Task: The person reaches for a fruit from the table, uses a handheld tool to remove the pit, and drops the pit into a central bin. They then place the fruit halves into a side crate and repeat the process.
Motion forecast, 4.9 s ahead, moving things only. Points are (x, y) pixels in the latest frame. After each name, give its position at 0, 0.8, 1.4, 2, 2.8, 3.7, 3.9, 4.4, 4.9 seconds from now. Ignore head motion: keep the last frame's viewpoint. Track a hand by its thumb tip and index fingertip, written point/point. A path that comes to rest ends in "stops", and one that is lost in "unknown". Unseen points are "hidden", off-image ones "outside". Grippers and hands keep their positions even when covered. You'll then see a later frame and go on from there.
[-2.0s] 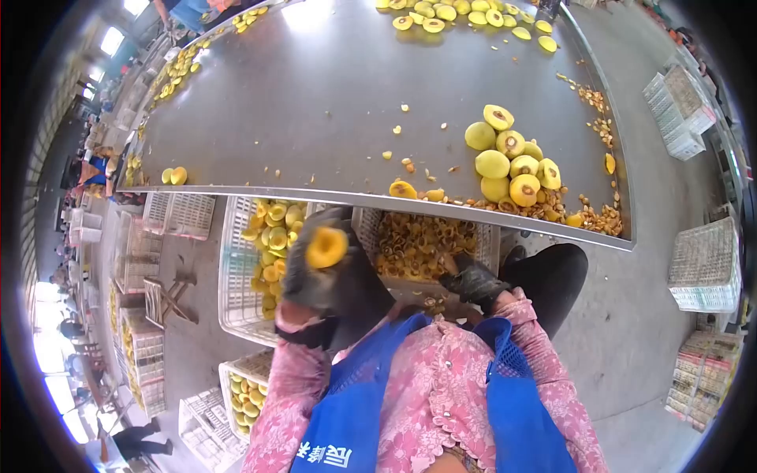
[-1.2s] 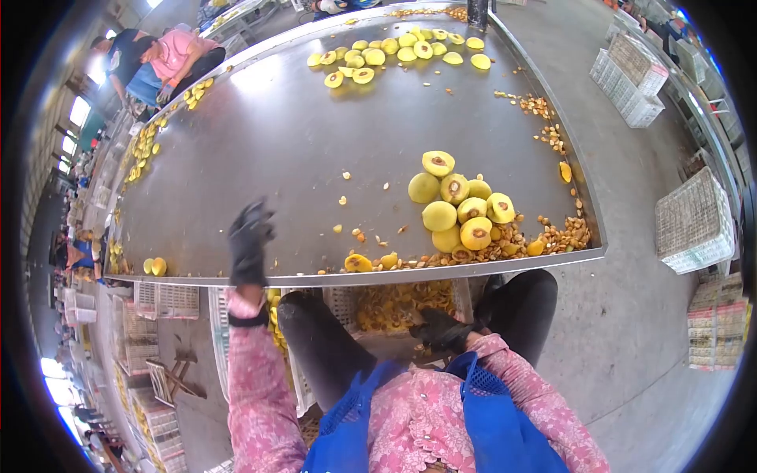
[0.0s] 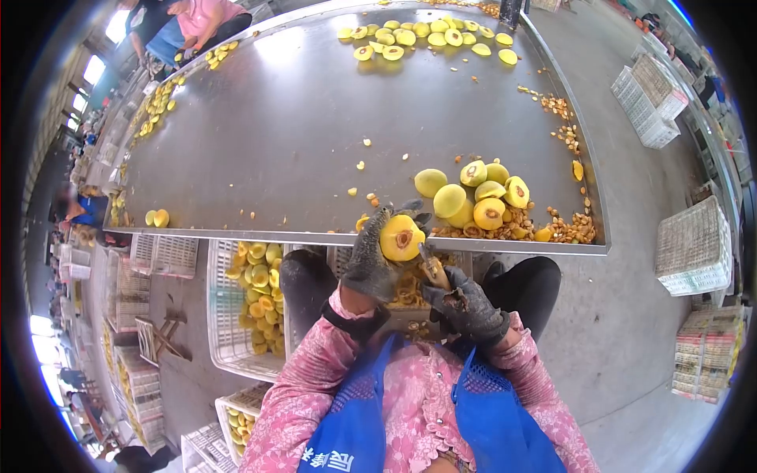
wooden-handled pitting tool: (433, 268) (429, 270) (424, 280) (422, 295) (412, 277) (435, 280) (444, 278) (441, 272) (425, 271)
yellow peach half: (401, 238) (410, 262) (412, 267) (412, 279) (411, 257) hidden hidden hidden hidden
yellow peach half: (431, 182) (431, 182) (431, 182) (431, 182) (431, 182) (431, 182) (441, 177) (392, 213) (400, 257)
left hand: (415, 246)/(406, 219) (406, 249)/(420, 227) (416, 259)/(424, 238) (414, 259)/(433, 267) (413, 254)/(408, 228) (409, 192)/(418, 166) (439, 190)/(459, 168) (407, 226)/(408, 198) (412, 270)/(410, 245)
right hand: (427, 294)/(427, 282) (418, 292)/(420, 286) (421, 304)/(419, 288) (417, 311)/(422, 320) (418, 289)/(414, 317) (432, 297)/(431, 305) (441, 295)/(434, 297) (434, 297)/(428, 288) (423, 299)/(431, 285)

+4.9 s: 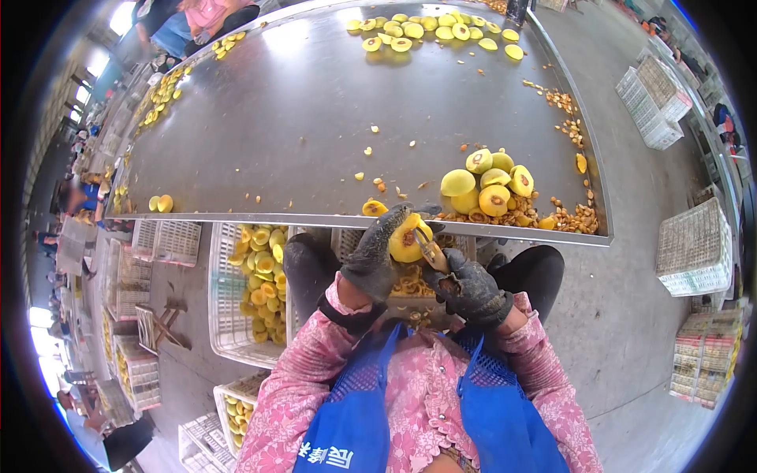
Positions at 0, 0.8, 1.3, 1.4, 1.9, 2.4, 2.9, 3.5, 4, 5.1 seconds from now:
wooden-handled pitting tool: (432, 252) (429, 264) (420, 252) (421, 250) (445, 251) (438, 258) (446, 265) (445, 254) (436, 256) (425, 273)
yellow peach half: (407, 238) (417, 249) (418, 233) (418, 230) (409, 239) hidden hidden hidden hidden hidden
yellow peach half: (458, 182) (458, 182) (458, 182) (458, 182) (458, 182) (458, 182) (466, 182) (412, 226) (416, 242) (416, 255)
left hand: (418, 251)/(417, 225) (411, 224)/(427, 222) (421, 229)/(416, 200) (424, 229)/(416, 198) (402, 226)/(411, 203) (291, 236)/(283, 222) (472, 195)/(479, 170) (419, 230)/(423, 207) (433, 247)/(434, 214) (410, 242)/(419, 237)
right hand: (429, 279)/(437, 267) (428, 292)/(424, 275) (428, 264)/(431, 295) (432, 262)/(428, 289) (451, 261)/(427, 282) (427, 277)/(430, 271) (438, 284)/(442, 280) (440, 277)/(439, 267) (428, 281)/(428, 267) (421, 297)/(415, 285)

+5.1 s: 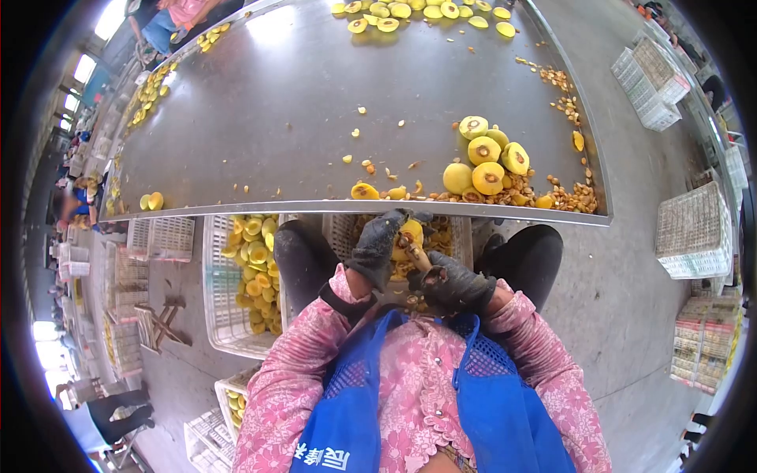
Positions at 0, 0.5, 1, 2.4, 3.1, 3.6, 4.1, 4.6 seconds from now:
wooden-handled pitting tool: (418, 257) (415, 259) (416, 263) (422, 262) (427, 259) (432, 254) (437, 248) (442, 241)
yellow peach half: (408, 238) (406, 242) (408, 244) (407, 245) (413, 251) (262, 256) hidden hidden
left hand: (402, 224)/(411, 219) (399, 221)/(415, 219) (403, 222)/(421, 223) (401, 220)/(413, 220) (417, 260)/(412, 234) (263, 245)/(260, 229) (444, 107)/(442, 89) (464, 140)/(462, 134)
right hand: (414, 281)/(408, 269) (417, 292)/(407, 284) (416, 291)/(411, 287) (421, 283)/(424, 276) (439, 273)/(438, 267) (432, 287)/(433, 281) (431, 277)/(432, 274) (446, 265)/(440, 246)

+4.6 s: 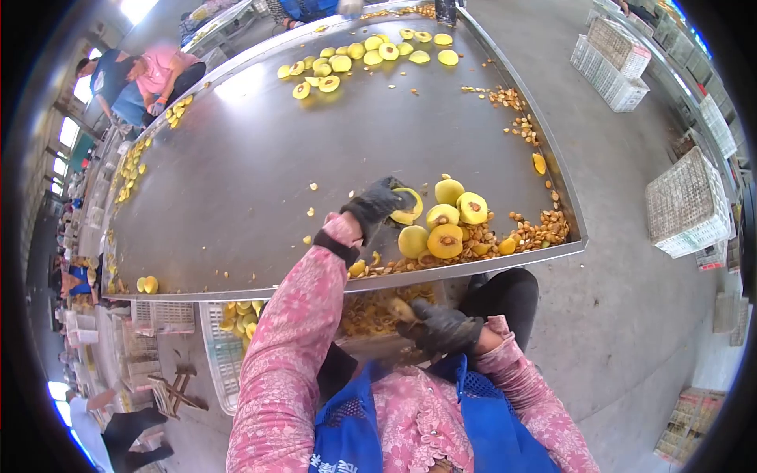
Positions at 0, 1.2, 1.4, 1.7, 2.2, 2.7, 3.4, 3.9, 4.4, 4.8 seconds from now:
wooden-handled pitting tool: (402, 311) (388, 308) (391, 307) (389, 308) (384, 316) (361, 325) (388, 324) (414, 314) (421, 311) (400, 304)
yellow peach half: (407, 206) (359, 304) (362, 305) (364, 306) (362, 311) (357, 304) hidden hidden hidden hidden
yellow peach half: hidden hidden hidden hidden hidden hidden (348, 173) (382, 209) (384, 206) (354, 263)
left hand: (411, 203)/(410, 194) (384, 308)/(370, 268) (365, 296)/(374, 267) (358, 290)/(379, 269) (370, 301)/(378, 280) (353, 294)/(364, 270) (232, 311)/(229, 303) (381, 208)/(373, 190) (391, 191)/(388, 181) (386, 266)/(376, 234)
right hand: (408, 334)/(402, 314) (375, 327)/(377, 322) (377, 327)/(380, 317) (381, 330)/(383, 316) (389, 341)/(389, 322) (366, 357)/(362, 361) (384, 346)/(385, 352) (406, 330)/(407, 339) (415, 334)/(411, 337) (398, 328)/(390, 325)

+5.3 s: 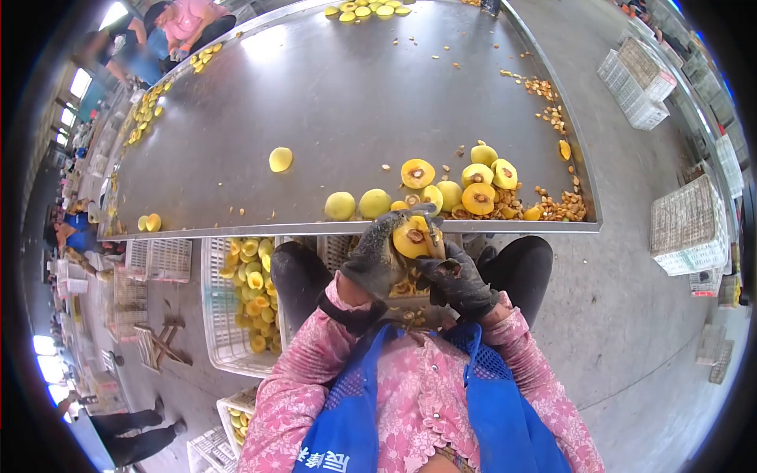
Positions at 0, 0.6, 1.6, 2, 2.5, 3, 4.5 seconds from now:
wooden-handled pitting tool: (435, 244) (424, 252) (416, 268) (407, 264) (408, 267) (406, 272) (410, 239)
yellow peach half: (413, 236) (399, 240) (403, 255) (404, 244) (362, 253) hidden hidden
yellow peach half: (280, 158) (280, 158) (280, 158) (280, 158) (280, 158) (280, 158) (381, 239)
left hand: (427, 250)/(436, 215) (423, 242)/(421, 209) (417, 276)/(414, 236) (411, 250)/(407, 216) (354, 236)/(364, 218) (261, 170)/(254, 167) (385, 237)/(394, 205)
right hand: (422, 264)/(419, 252) (416, 277)/(418, 270) (412, 294)/(411, 282) (411, 283)/(398, 298) (409, 295)/(399, 307) (408, 306)/(400, 299) (397, 263)/(398, 244)

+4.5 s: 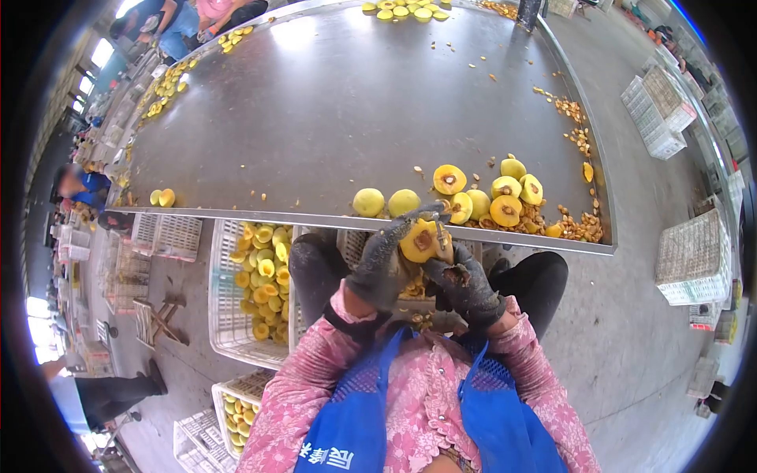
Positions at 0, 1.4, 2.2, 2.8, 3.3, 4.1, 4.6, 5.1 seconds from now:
wooden-handled pitting tool: (444, 244) (431, 262) (415, 269) (411, 271) (408, 267) (420, 263) (417, 275) (432, 275)
yellow peach half: (420, 240) (424, 248) (411, 250) (407, 252) (405, 250) (416, 247) hidden hidden
yellow peach half: (368, 202) (368, 202) (368, 202) (368, 202) (368, 202) (368, 202) (368, 202) (376, 186)
left hand: (423, 238)/(434, 208) (425, 241)/(427, 214) (401, 237)/(412, 226) (402, 242)/(411, 231) (397, 240)/(407, 231) (401, 232)/(421, 220) (302, 214)/(282, 209) (381, 188)/(389, 177)
right hand: (429, 266)/(429, 247) (428, 292)/(432, 275) (414, 294)/(414, 281) (408, 297)/(408, 285) (410, 294)/(405, 296) (421, 284)/(415, 306) (419, 303)/(416, 289) (429, 299)/(428, 294)

